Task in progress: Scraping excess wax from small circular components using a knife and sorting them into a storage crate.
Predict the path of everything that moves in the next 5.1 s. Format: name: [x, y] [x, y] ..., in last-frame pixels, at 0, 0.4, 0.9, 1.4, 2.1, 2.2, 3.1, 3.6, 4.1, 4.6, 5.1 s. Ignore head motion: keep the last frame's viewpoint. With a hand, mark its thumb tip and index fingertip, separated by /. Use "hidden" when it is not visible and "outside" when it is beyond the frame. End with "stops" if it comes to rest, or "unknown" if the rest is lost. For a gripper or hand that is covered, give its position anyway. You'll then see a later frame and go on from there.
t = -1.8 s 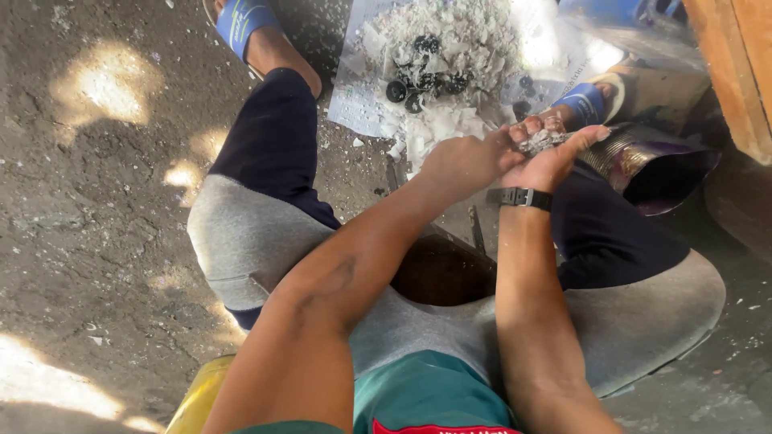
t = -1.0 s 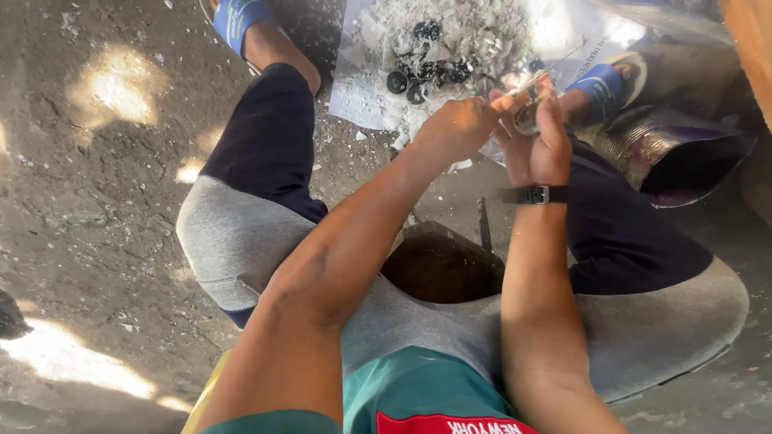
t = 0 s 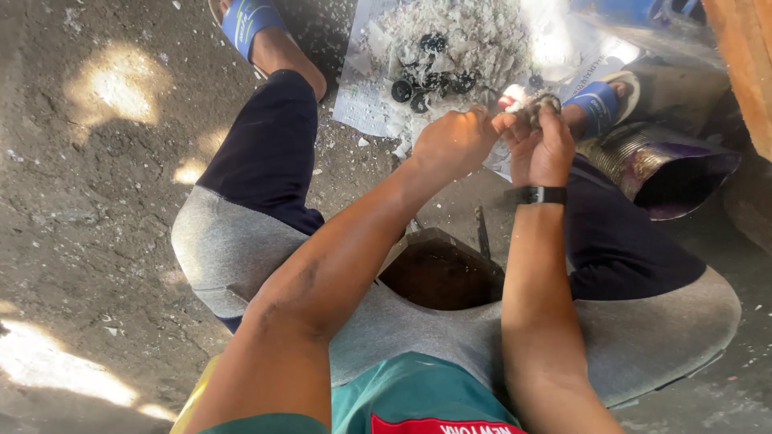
knife: [509, 112] [515, 112] [510, 125] [513, 117] [462, 118] [435, 150] [437, 184] [436, 177] [449, 112] [517, 134] [514, 139]
small round wax-coated component: [542, 107] [537, 103] [529, 111] [521, 121] [547, 110] [552, 77] hidden hidden hidden hidden hidden
small round wax-coated component: [432, 42] [432, 42] [432, 42] [432, 42] [432, 42] [432, 42] [422, 40] [471, 61] [532, 88] [529, 120] [527, 127]
left hand: [489, 138]/[483, 135] [508, 130]/[488, 135] [508, 133]/[488, 131] [500, 130]/[479, 146] [450, 139]/[448, 153] [413, 162]/[417, 174] [405, 207]/[402, 214] [401, 191]/[400, 200] [421, 131]/[418, 147] [479, 160]/[469, 162] [502, 145]/[479, 155]
right hand: [544, 108]/[543, 109] [567, 102]/[540, 98] [558, 101]/[538, 95] [530, 117]/[517, 113] [532, 104]/[545, 101] [548, 71]/[559, 76] [423, 54]/[431, 27] [437, 57]/[434, 37] [538, 70]/[525, 73] [592, 112]/[542, 89] [597, 101]/[547, 114]

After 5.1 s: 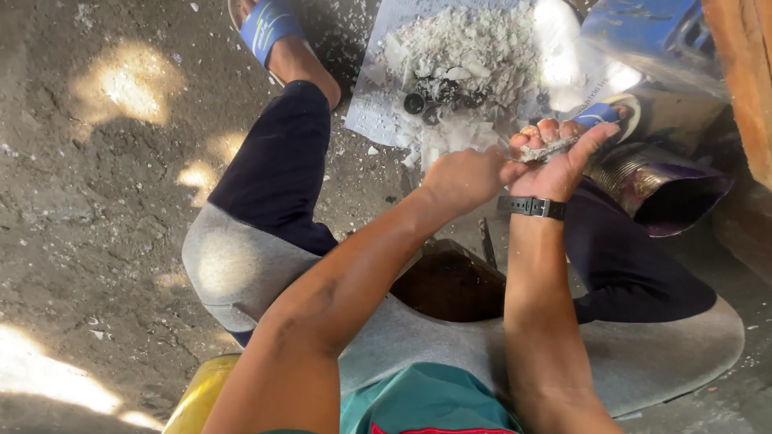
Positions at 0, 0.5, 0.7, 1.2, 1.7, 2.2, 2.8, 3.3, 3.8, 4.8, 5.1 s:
knife: [528, 157] [517, 157] [513, 142] [546, 151] [529, 153] [559, 157] [527, 150] [505, 131] [518, 117] hidden hidden
small round wax-coated component: [543, 147] [527, 152] [520, 146] [543, 140] [545, 143] [562, 141] [542, 144] [514, 138] [527, 130] hidden hidden
left hand: [518, 163]/[492, 170] [488, 163]/[480, 171] [480, 165]/[482, 171] [530, 164]/[519, 163] [506, 170]/[494, 171] [560, 159]/[550, 161] [512, 163]/[509, 162] [472, 159]/[480, 160] [510, 131]/[490, 146] [417, 206]/[429, 214] [427, 206]/[428, 211]
right hand: [614, 127]/[564, 136] [559, 126]/[530, 127] [544, 141]/[528, 134] [575, 133]/[542, 122] [594, 129]/[545, 130] [613, 131]/[572, 125] [579, 118]/[539, 126] [524, 122]/[524, 127] [521, 127]/[533, 120] [410, 13]/[412, 18] [444, 96]/[443, 79]

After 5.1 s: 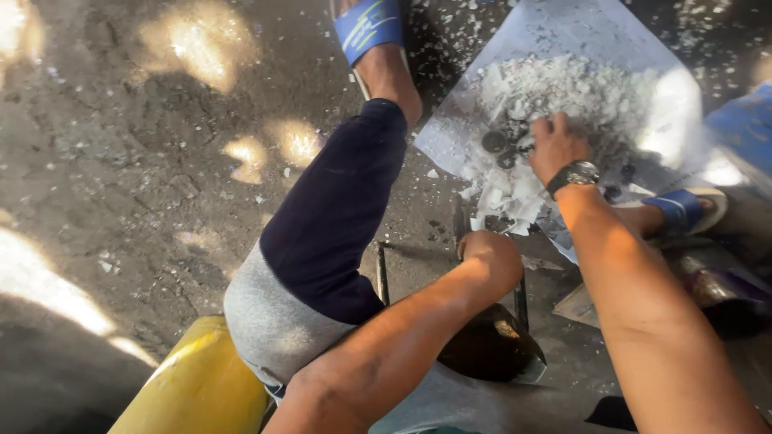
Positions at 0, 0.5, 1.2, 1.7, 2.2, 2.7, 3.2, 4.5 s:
knife: hidden [545, 195] [635, 251] [630, 249] [587, 210] [589, 217] [614, 222] [557, 201]
small round wax-coated component: hidden [605, 189] [650, 229] [664, 236] [605, 230] [611, 211] [637, 214] [632, 186]
left hand: [492, 267]/[489, 269] [515, 220]/[504, 223] [605, 268]/[586, 259] [626, 260]/[592, 249] [549, 228]/[552, 224] [550, 227]/[546, 227] [577, 236]/[563, 232] [523, 235]/[511, 248]
right hand: [534, 147]/[540, 130] [614, 179]/[611, 173] [708, 241]/[667, 213] [753, 253]/[678, 213] [623, 220]/[622, 211] [638, 206]/[623, 194] [637, 208]/[634, 204] [633, 189]/[624, 195]

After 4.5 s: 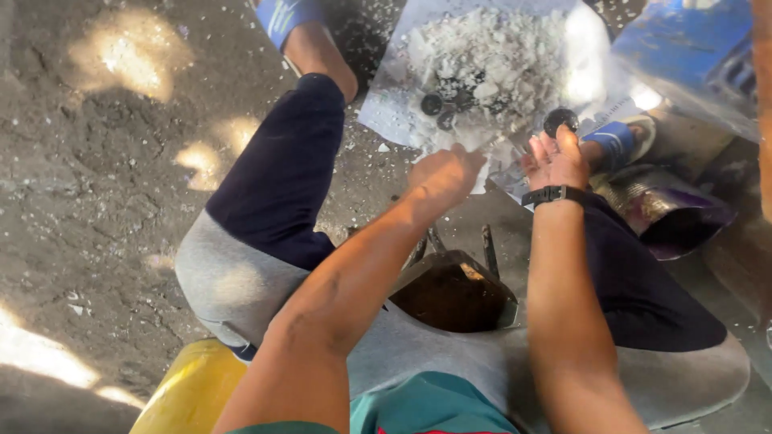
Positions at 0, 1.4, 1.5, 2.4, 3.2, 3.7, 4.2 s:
knife: [492, 145] [503, 116] [504, 113] [537, 161] [527, 137] [541, 135] [537, 148]
small round wax-coated component: hidden [530, 94] [550, 109] [560, 153] [563, 139] [565, 132] [559, 139]
left hand: [468, 183]/[461, 199] [454, 167]/[451, 164] [492, 152]/[473, 158] [521, 171]/[500, 171] [489, 168]/[504, 157] [492, 166]/[518, 151] [520, 169]/[507, 169]
right hand: [561, 125]/[557, 134] [536, 94]/[531, 71] [547, 101]/[553, 88] [607, 145]/[554, 151] [561, 140]/[556, 122] [569, 131]/[554, 113] [599, 129]/[563, 124]

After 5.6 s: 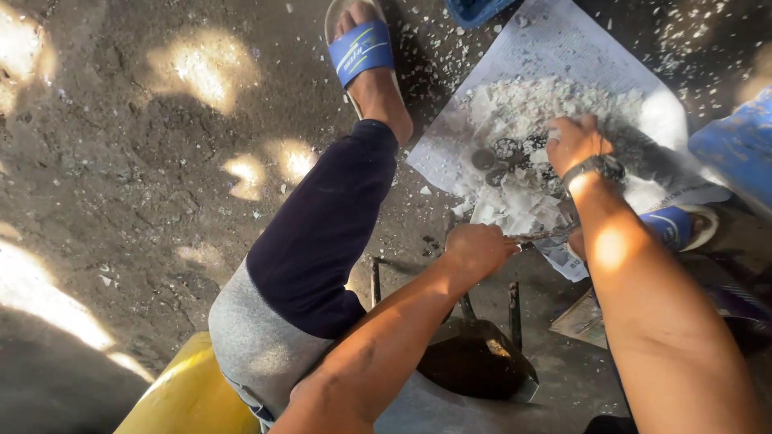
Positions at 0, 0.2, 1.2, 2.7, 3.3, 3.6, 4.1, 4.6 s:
knife: [531, 237] [522, 238] [514, 170] [647, 347] [597, 271] [630, 241] [614, 233] [630, 267]
small round wax-coated component: hidden hidden hidden [704, 368] [615, 260] [618, 251] [622, 253] [655, 254]
left hand: [502, 253]/[488, 256] [492, 250]/[485, 261] [503, 201]/[491, 198] [660, 374]/[625, 325] [581, 282]/[558, 273] [611, 259]/[573, 272] [600, 262]/[555, 259] [634, 284]/[577, 266]
right hand: [548, 139]/[552, 126] [549, 149]/[562, 125] [564, 167]/[579, 153] outside/[712, 347] [690, 261]/[636, 245] [642, 244]/[624, 234] [638, 248]/[625, 225] [640, 261]/[661, 238]

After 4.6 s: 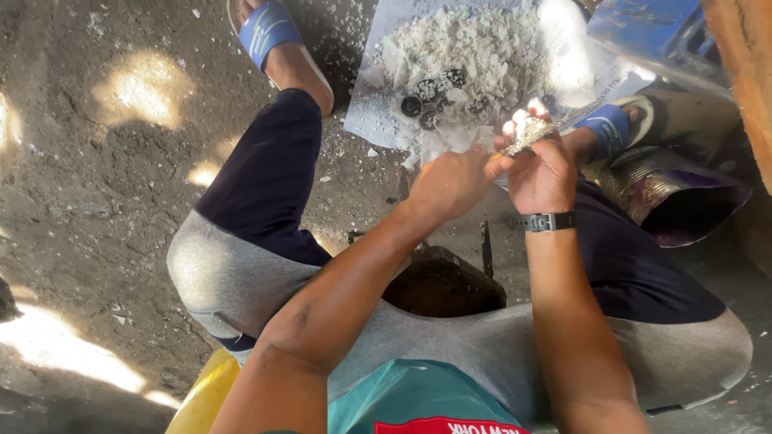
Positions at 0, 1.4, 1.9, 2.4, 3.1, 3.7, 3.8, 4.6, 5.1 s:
knife: [514, 147] hidden [487, 202] [498, 185] [524, 147] [520, 164] [525, 166] [511, 126] [521, 159]
small round wax-coated component: [534, 130] [542, 108] hidden hidden hidden hidden hidden hidden hidden
small round wax-coated component: [455, 78] [455, 78] [455, 78] [460, 89] [547, 139] [535, 157] [540, 160] [521, 144] [533, 142]
left hand: [511, 156]/[480, 167] [433, 193]/[433, 208] [463, 228]/[465, 227] [428, 224]/[425, 233] [472, 182]/[474, 181] [512, 175]/[494, 180] [511, 176]/[489, 175] [495, 155]/[477, 163] [512, 174]/[488, 187]
right hand: [525, 141]/[534, 114] [531, 98]/[535, 86] outside [451, 96]/[461, 79] [583, 121]/[537, 102] [592, 134]/[543, 140] [594, 135]/[543, 140] [519, 137]/[536, 134] [584, 133]/[534, 115]

